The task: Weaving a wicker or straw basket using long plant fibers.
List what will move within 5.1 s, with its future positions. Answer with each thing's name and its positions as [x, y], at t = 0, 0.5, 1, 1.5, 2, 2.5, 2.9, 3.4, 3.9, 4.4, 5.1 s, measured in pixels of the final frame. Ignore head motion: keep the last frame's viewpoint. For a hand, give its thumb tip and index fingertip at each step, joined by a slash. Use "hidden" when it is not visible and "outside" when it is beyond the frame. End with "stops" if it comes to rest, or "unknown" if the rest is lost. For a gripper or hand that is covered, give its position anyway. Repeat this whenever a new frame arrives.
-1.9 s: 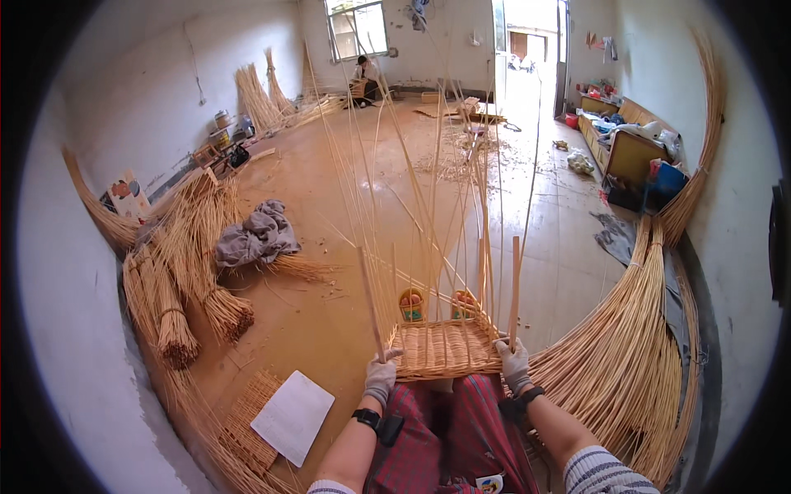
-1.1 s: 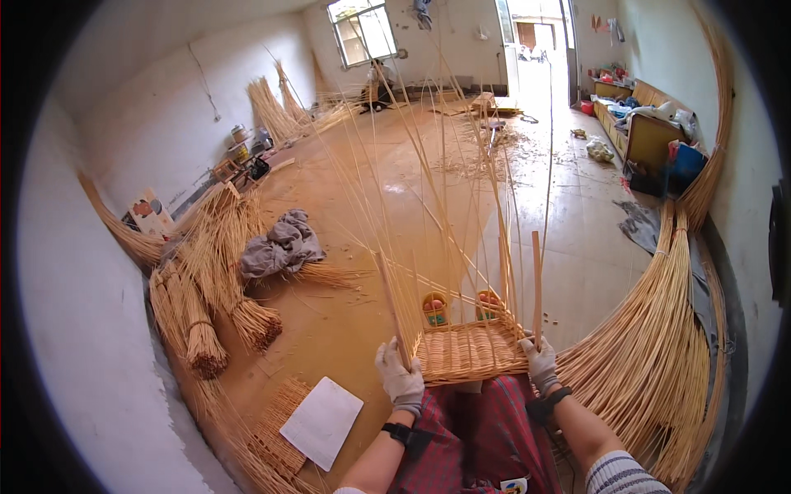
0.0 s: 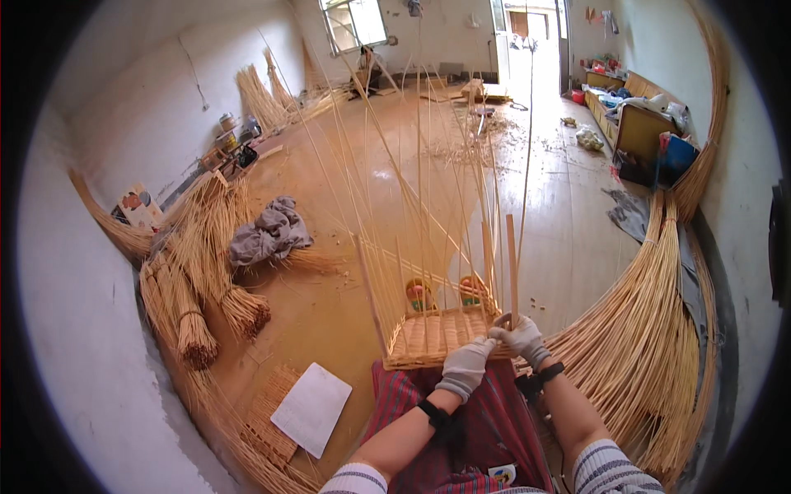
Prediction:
left hand: [480, 355]/[492, 342] [480, 351]/[490, 335] [503, 357]/[494, 337] [497, 356]/[492, 341] [484, 402]/[489, 384] [485, 401]/[488, 382] [484, 401]/[487, 383] [484, 402]/[487, 383] [484, 401]/[488, 383] [485, 400]/[489, 382] [490, 400]/[495, 382]
right hand: [492, 330]/[497, 326] [552, 342]/[544, 340] [525, 316]/[517, 314] [498, 322]/[501, 313] [574, 395]/[586, 383] [610, 425]/[613, 417] [597, 399]/[602, 401] [585, 403]/[598, 404] [613, 419]/[614, 426] [583, 415]/[592, 417] [615, 395]/[601, 398]

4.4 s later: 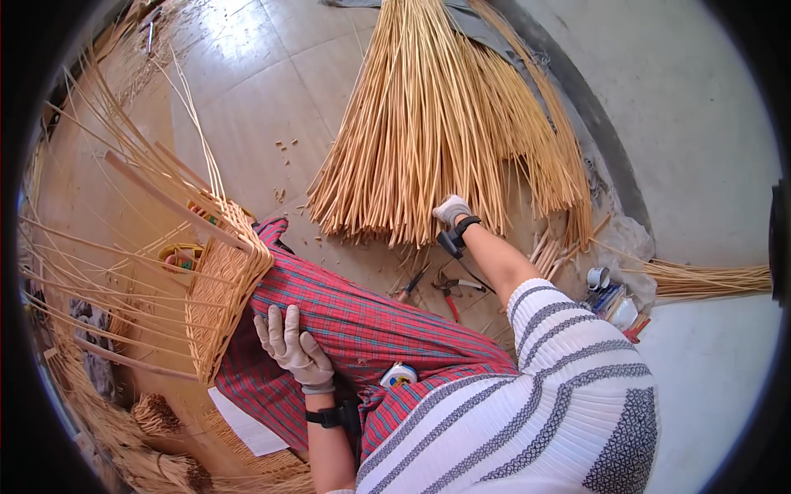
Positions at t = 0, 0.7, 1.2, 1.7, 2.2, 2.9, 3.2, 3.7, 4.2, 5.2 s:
small bunch of willow strands: hidden hidden [447, 130] [450, 123] [249, 301] [250, 261] [326, 252] [290, 247] [291, 233] [291, 235]
left hand: [304, 334]/[289, 309] [308, 330]/[294, 305] [307, 328]/[295, 304] [303, 334]/[288, 311] [326, 347]/[309, 322] [340, 370]/[346, 360] [361, 339]/[372, 344] [345, 346]/[363, 347] [344, 346]/[366, 344] [352, 362]/[371, 348]
right hand: [434, 209]/[446, 203] [452, 172]/[438, 182] [459, 173]/[452, 184] [456, 181]/[461, 180] [298, 370]/[278, 374] [293, 361]/[282, 345] [345, 281]/[348, 280] [426, 232]/[423, 217] [436, 214]/[444, 205] [422, 195]/[432, 189]

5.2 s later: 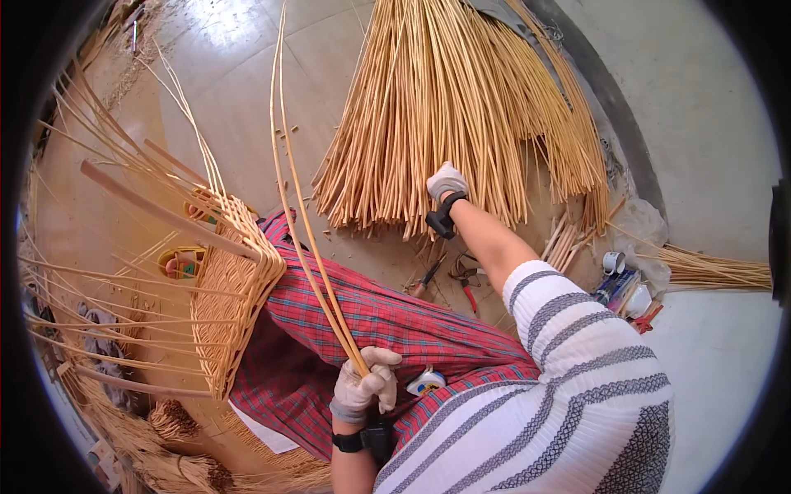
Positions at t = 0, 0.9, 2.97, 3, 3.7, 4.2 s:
left hand: [378, 378]/[395, 358] [374, 376]/[390, 357] [381, 370]/[396, 351] [385, 370]/[400, 350] [375, 369]/[390, 350] [368, 356]/[382, 333]
right hand: [437, 179]/[448, 172] [438, 183]/[445, 177] [435, 177]/[431, 178] [439, 175]/[437, 177] [417, 181]/[415, 191] [455, 173]/[453, 183]

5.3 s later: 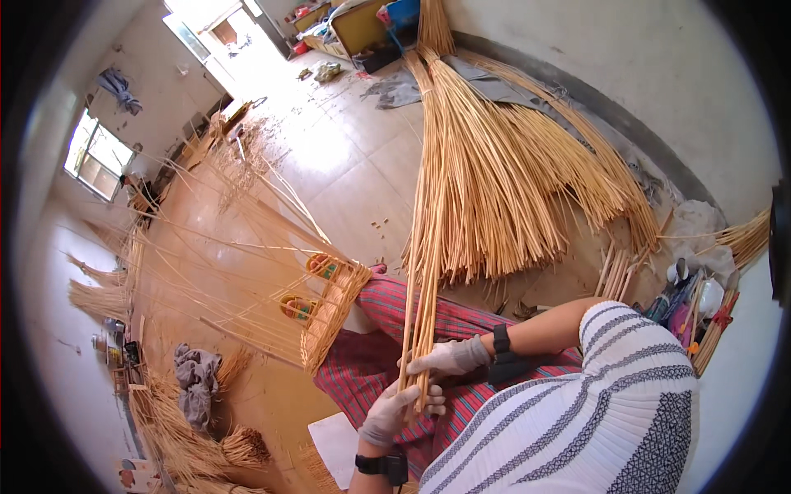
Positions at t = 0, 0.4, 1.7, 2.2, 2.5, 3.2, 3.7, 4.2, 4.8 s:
small bunch of willow strands: [420, 296] [394, 301] [388, 359] [379, 362] [379, 362] [400, 351] [415, 305] [420, 304] [436, 285]
single long willow strand: hidden hidden hidden [333, 272] [374, 214] [389, 268] [381, 258] [374, 250] [346, 206]
left hand: [419, 385]/[431, 380] [402, 421]/[392, 395] [354, 437]/[341, 420] [321, 358]/[315, 355] [365, 322]/[364, 320] [358, 380]/[356, 382] [369, 397]/[367, 400] [368, 385]/[371, 393] [428, 374]/[394, 357]
right hand: [407, 365]/[405, 374] [395, 284]/[387, 295] [404, 342]/[390, 337] [359, 274]/[351, 262] [363, 259]/[354, 252] [432, 342]/[424, 335] [408, 307]/[407, 298] [402, 365]/[402, 362] [378, 332]/[360, 320]

